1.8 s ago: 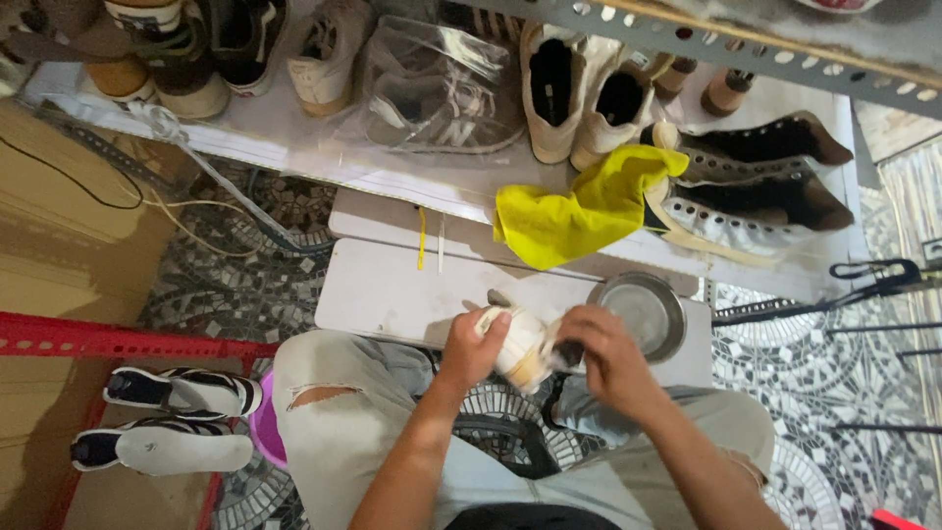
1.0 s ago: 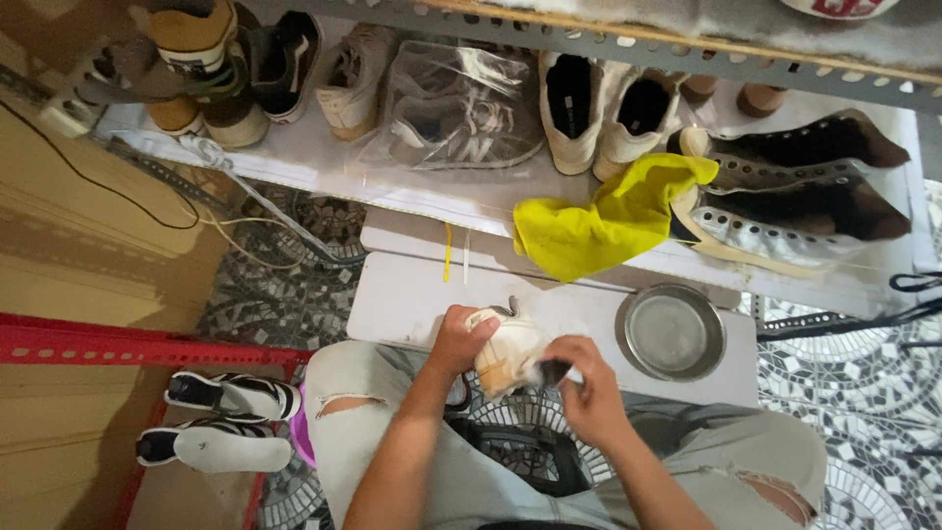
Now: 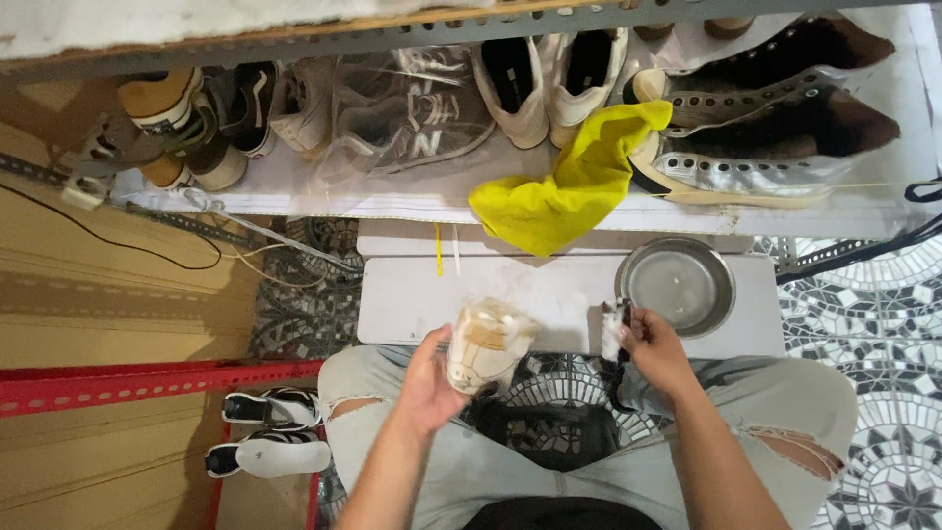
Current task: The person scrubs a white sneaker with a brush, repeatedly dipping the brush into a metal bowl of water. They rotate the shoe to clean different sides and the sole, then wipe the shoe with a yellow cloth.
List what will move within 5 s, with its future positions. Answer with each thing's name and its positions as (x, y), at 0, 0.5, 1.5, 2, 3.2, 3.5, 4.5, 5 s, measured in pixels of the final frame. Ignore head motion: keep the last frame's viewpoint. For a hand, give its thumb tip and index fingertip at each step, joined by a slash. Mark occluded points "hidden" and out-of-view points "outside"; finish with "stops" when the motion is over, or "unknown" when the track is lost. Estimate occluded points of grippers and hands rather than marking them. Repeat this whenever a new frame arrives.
white sneaker with tan sole: (489, 346) (495, 362) (519, 343) (525, 356) (499, 329) (496, 314) (500, 332) (502, 336)
small dark scrub brush: (617, 330) (595, 317) (518, 336) (514, 339) (589, 333) (602, 323) (554, 310) (556, 331)
left hand: (454, 324)/(492, 337) (450, 343)/(485, 333) (502, 343)/(528, 325) (526, 354)/(544, 329) (453, 312)/(491, 307) (497, 300)/(480, 303) (510, 340)/(493, 324) (517, 342)/(497, 326)
right hand: (622, 328)/(624, 318) (596, 328)/(606, 310) (538, 356)/(513, 326) (527, 348)/(510, 322) (599, 340)/(601, 322) (610, 324)/(616, 314) (558, 321)/(566, 300) (565, 340)/(563, 317)

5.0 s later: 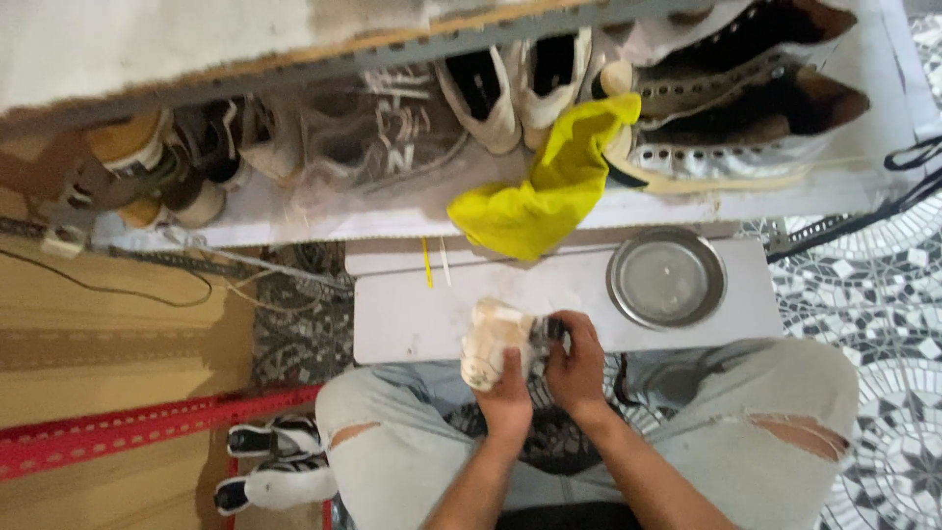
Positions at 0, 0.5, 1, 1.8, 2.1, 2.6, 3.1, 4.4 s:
white sneaker with tan sole: (496, 344) (502, 347) (500, 353) (498, 353) (493, 347) (481, 349) (471, 346) (482, 346)
small dark scrub brush: (548, 336) (553, 333) (552, 344) (548, 340) (545, 333) (539, 332) (527, 333) (513, 329)
left hand: (511, 350)/(490, 335) (527, 367)/(492, 346) (523, 366)/(491, 343) (517, 370)/(484, 345) (508, 362)/(484, 339) (491, 360)/(471, 339) (476, 356)/(460, 339) (500, 357)/(483, 334)
right hand: (558, 345)/(553, 321) (565, 341)/(563, 316) (556, 345)/(553, 326) (554, 342)/(548, 325) (552, 343)/(542, 322) (552, 343)/(543, 321) (532, 335)/(530, 320) (517, 335)/(509, 316)

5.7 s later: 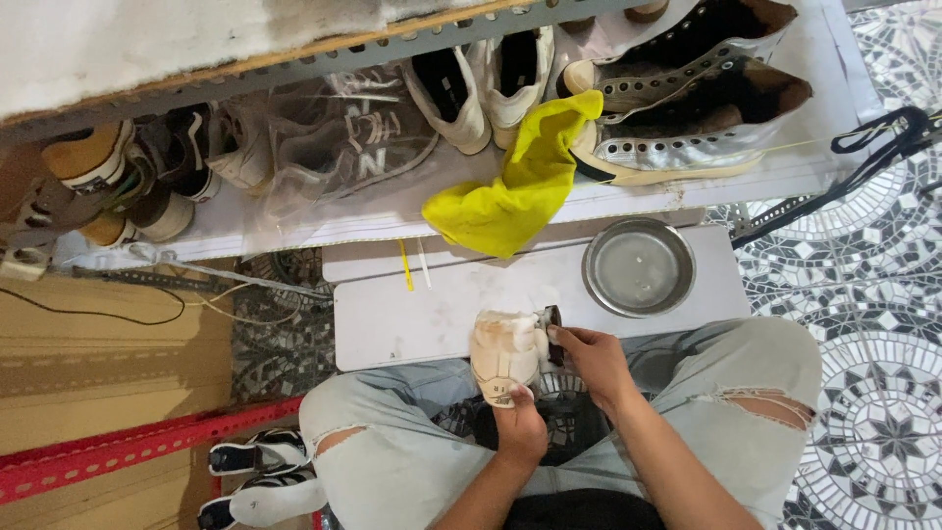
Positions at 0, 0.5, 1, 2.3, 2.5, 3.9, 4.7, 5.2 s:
white sneaker with tan sole: (506, 353) (501, 345) (504, 345) (499, 341) (502, 343) (471, 342) (473, 347) (475, 363)
small dark scrub brush: (549, 334) (585, 292) (550, 298) (517, 323) (528, 305) (510, 319) (543, 315) (547, 321)
left hand: (516, 383)/(506, 352) (507, 376)/(489, 346) (514, 376)/(504, 340) (517, 367)/(514, 334) (523, 364)/(524, 336) (423, 338)/(439, 331) (433, 353)/(447, 336) (433, 345)/(466, 337)
right hand: (551, 330)/(545, 336) (586, 299)/(595, 290) (551, 320)/(565, 292) (516, 338)/(527, 317) (522, 324)/(537, 297) (507, 328)/(517, 313) (551, 308)/(550, 306) (548, 316)/(559, 319)

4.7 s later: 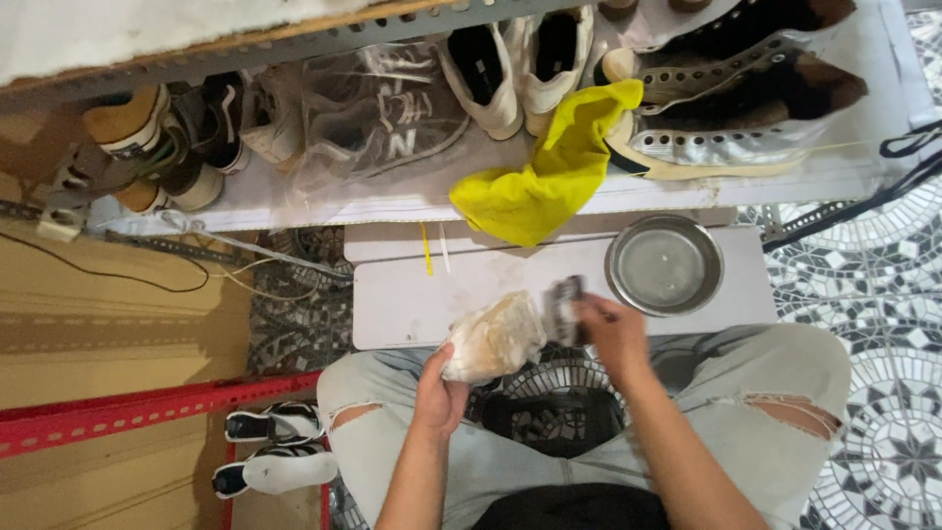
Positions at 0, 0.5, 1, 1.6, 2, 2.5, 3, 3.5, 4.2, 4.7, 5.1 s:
white sneaker with tan sole: (493, 339) (494, 354) (501, 360) (507, 369) (531, 377) (520, 339) (523, 332) (519, 315) (527, 316) (523, 319) (519, 320)
small dark scrub brush: (565, 311) (568, 318) (536, 314) (532, 317) (572, 318) (659, 304) (567, 315) (523, 355) (531, 344) (541, 318) (531, 334)
left hand: (453, 341)/(467, 325) (454, 333)/(487, 328) (474, 350)/(502, 339) (491, 365)/(511, 350) (510, 381)/(524, 362) (512, 359)/(506, 344) (499, 311)/(495, 324) (494, 299)/(503, 312) (502, 304)/(507, 318) stops
right hand: (574, 305)/(573, 302) (570, 313)/(581, 316) (540, 326)/(540, 316) (538, 328)/(544, 321) (585, 311)/(580, 312) (671, 304)/(672, 293) (586, 320)/(569, 303) (528, 351)/(509, 353) (545, 339)/(525, 332) (549, 321)/(539, 312) (541, 326)/(527, 323)

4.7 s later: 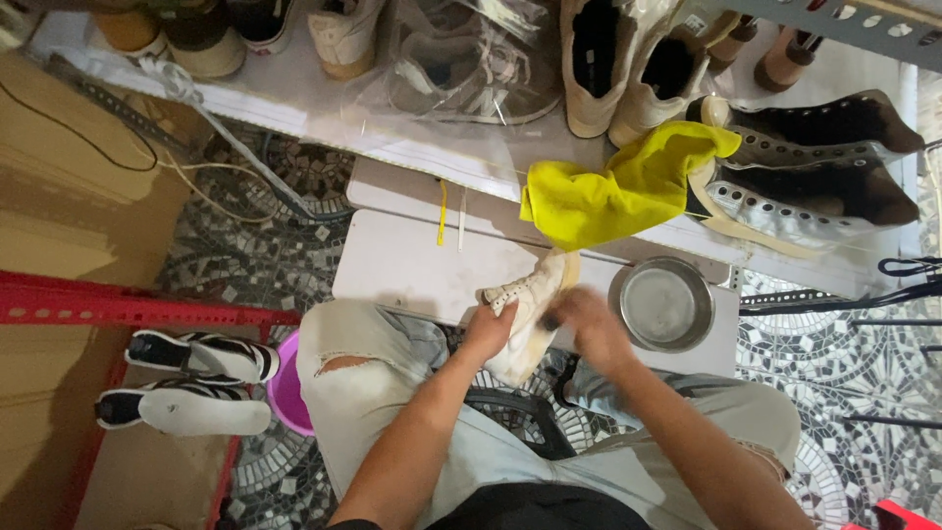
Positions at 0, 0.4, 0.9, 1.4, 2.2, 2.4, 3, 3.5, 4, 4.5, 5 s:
small dark scrub brush: (552, 318) (546, 331) (529, 350) (524, 375) (531, 353) (535, 343) (549, 317) (581, 306) (550, 339) (571, 319) (525, 378)
left hand: (515, 293)/(510, 306) (519, 296)/(513, 308) (513, 293)/(508, 309) (513, 298)/(503, 312) (515, 302)/(498, 313) (511, 303)/(500, 316) (515, 303)/(498, 314) (509, 301)/(494, 317) (512, 305)/(504, 318) (516, 307)/(509, 317) (514, 296)/(499, 309)
right hand: (560, 323)/(551, 312) (559, 326)/(543, 319) (541, 349)/(521, 336) (530, 380)/(516, 372) (547, 323)/(535, 309) (567, 318)/(551, 310) (566, 316)/(546, 313) (580, 311)/(591, 304) (538, 345)/(560, 339) (563, 324)/(582, 318) (521, 383)/(526, 368)

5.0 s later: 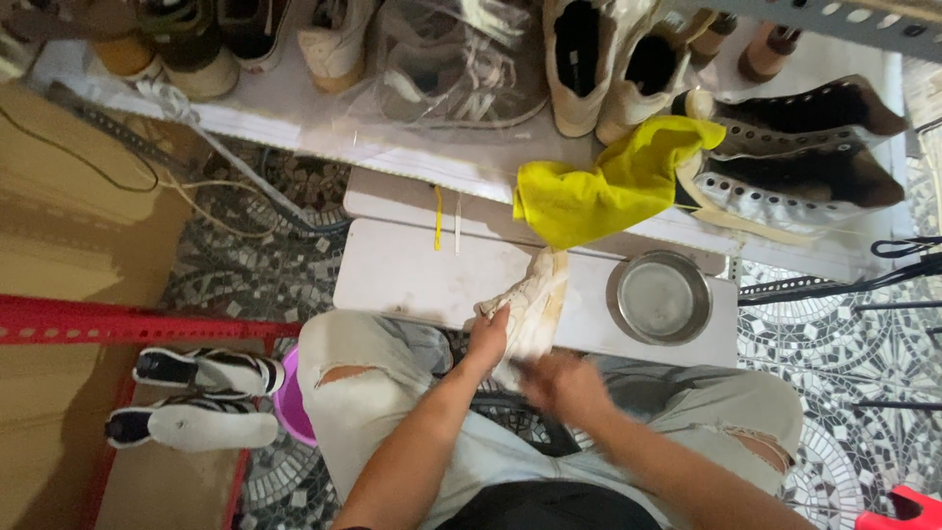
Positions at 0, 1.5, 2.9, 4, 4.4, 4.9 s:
small dark scrub brush: (527, 377) (563, 289) (534, 338) (529, 358) (558, 307) (524, 367)
right hand: (523, 382)/(527, 368) (574, 290)/(564, 275) (537, 344)/(519, 333) (528, 347)/(511, 347) (573, 308)/(558, 296) (528, 363)/(513, 360)

